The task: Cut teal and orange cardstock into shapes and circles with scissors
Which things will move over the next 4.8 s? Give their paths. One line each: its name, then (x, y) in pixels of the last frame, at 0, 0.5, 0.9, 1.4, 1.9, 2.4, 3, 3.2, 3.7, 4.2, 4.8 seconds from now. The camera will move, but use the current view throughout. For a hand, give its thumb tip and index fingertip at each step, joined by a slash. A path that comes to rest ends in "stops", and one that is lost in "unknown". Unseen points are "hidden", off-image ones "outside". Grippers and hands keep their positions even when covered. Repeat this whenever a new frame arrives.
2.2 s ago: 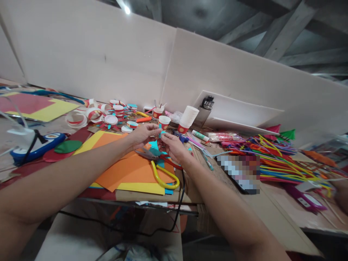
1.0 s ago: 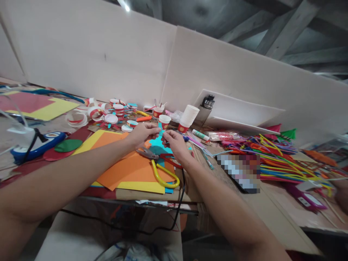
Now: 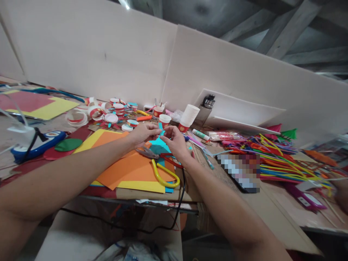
small teal cardstock piece: (162, 130) (164, 132) (166, 134) (164, 133) (162, 131) (162, 129) (162, 128) (162, 128) (163, 129) (155, 118) (160, 121)
left hand: (164, 131)/(161, 134) (165, 137)/(163, 140) (166, 136)/(165, 137) (165, 136)/(163, 138) (163, 130)/(157, 132) (163, 126)/(160, 128) (163, 126)/(161, 129) (163, 126)/(160, 129) (164, 127)/(161, 129) (155, 117)/(153, 119) (161, 122)/(159, 124)
right hand: (160, 136)/(165, 131) (165, 131)/(165, 132) (167, 131)/(168, 134) (166, 131)/(167, 135) (162, 135)/(164, 138) (162, 134)/(164, 137) (162, 134)/(165, 139) (162, 134)/(164, 138) (163, 134)/(165, 138) (161, 171)/(161, 164) (162, 126)/(163, 130)

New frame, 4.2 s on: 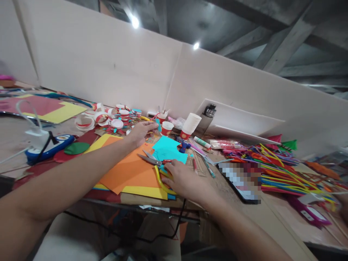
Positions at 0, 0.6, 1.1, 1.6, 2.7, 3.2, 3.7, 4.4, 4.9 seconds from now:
small teal cardstock piece: (159, 126) (164, 129) (168, 139) (161, 127) (160, 124) (160, 124) (160, 125) (167, 132) (171, 141)
yellow and red handled scissors: (159, 167) (159, 167) (159, 167) (159, 168) (171, 145) (171, 146) (170, 147) (183, 140) (182, 141)
left hand: (159, 125)/(157, 126) (165, 130)/(163, 131) (168, 141)/(165, 143) (159, 124)/(156, 127) (156, 123)/(156, 123) (155, 124)/(157, 123) (156, 124)/(157, 123) (164, 129)/(164, 130) (171, 141)/(167, 143)
right hand: (164, 177)/(164, 171) (165, 134)/(167, 138) (170, 146)/(171, 149) (166, 177)/(166, 167) (167, 153)/(165, 144) (164, 149)/(163, 145) (163, 150)/(162, 145) (176, 140)/(179, 134) (173, 141)/(178, 134)

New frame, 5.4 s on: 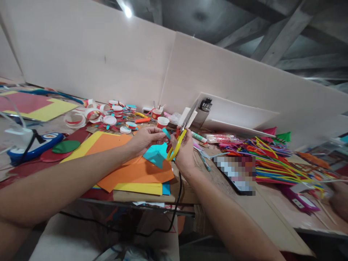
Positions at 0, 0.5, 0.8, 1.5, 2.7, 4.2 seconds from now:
small teal cardstock piece: (166, 133) (164, 134) (160, 129) (153, 122) (153, 122) (162, 131)
yellow and red handled scissors: (177, 136) (178, 136) (176, 136) (167, 145) (167, 145) (177, 135)
left hand: (166, 135)/(163, 134) (165, 133)/(161, 135) (160, 129)/(156, 131) (151, 122)/(150, 121) (151, 122)/(151, 121) (162, 132)/(159, 132)

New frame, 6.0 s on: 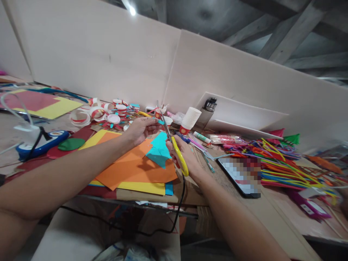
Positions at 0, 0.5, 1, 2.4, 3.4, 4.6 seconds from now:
small teal cardstock piece: (161, 123) (160, 123) (162, 124) (167, 130) (162, 124) (167, 146)
yellow and red handled scissors: (173, 142) (173, 142) (177, 141) (182, 139) (175, 142) (173, 160)
left hand: (157, 120)/(158, 120) (157, 121)/(158, 121) (160, 121)/(159, 122) (166, 128)/(165, 131) (161, 122)/(159, 124) (167, 143)/(164, 144)
right hand: (165, 144)/(169, 147) (165, 145)/(169, 147) (169, 139)/(171, 143) (173, 137)/(174, 137) (167, 145)/(170, 147) (170, 144)/(168, 144)

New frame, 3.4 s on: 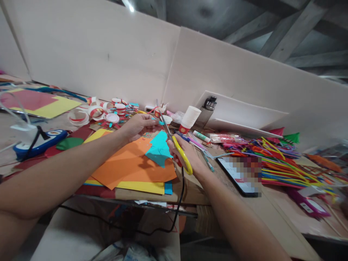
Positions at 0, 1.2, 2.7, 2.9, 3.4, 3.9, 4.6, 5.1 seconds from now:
small teal cardstock piece: (161, 123) (167, 145) hidden hidden hidden hidden hidden hidden
yellow and red handled scissors: (174, 141) (172, 159) (168, 153) (169, 153) (180, 145) (175, 141) (167, 142) (167, 142)
left hand: (160, 121)/(159, 123) (166, 142)/(163, 143) (155, 127)/(153, 130) (159, 131)/(154, 138) (156, 150)/(156, 145) (144, 149)/(151, 138) (137, 150)/(145, 140) (139, 123)/(140, 120)
right hand: (166, 144)/(169, 146) (169, 143)/(167, 143) (173, 161)/(174, 155) (174, 159)/(174, 148) (180, 147)/(182, 142) (171, 143)/(171, 135) (143, 200)/(138, 171) (163, 141)/(161, 138)

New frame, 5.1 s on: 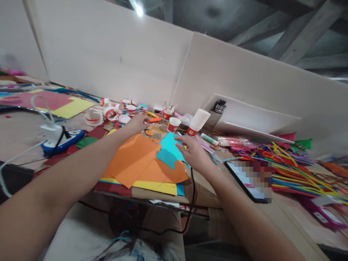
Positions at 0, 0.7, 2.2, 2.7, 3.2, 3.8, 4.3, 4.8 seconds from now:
yellow and red handled scissors: (186, 144) (186, 144) (194, 149) (193, 144) (202, 139) (201, 145) (202, 147) (198, 146)
teal circle with paper cup rim: hidden hidden (165, 133) (164, 132) (165, 135) (166, 127) (173, 123) (171, 125)
left hand: (150, 125)/(150, 122) (151, 124)/(152, 124) (167, 129)/(167, 128) (166, 129)/(167, 127) (168, 133)/(168, 132) (169, 125)/(170, 122) (175, 120)/(175, 116) (174, 123)/(174, 120)
right hand: (175, 144)/(172, 140) (171, 145)/(170, 153) (195, 144)/(197, 141) (191, 149)/(192, 137) (197, 140)/(200, 134) (186, 143)/(187, 137) (183, 145)/(181, 144) (181, 145)/(180, 146)

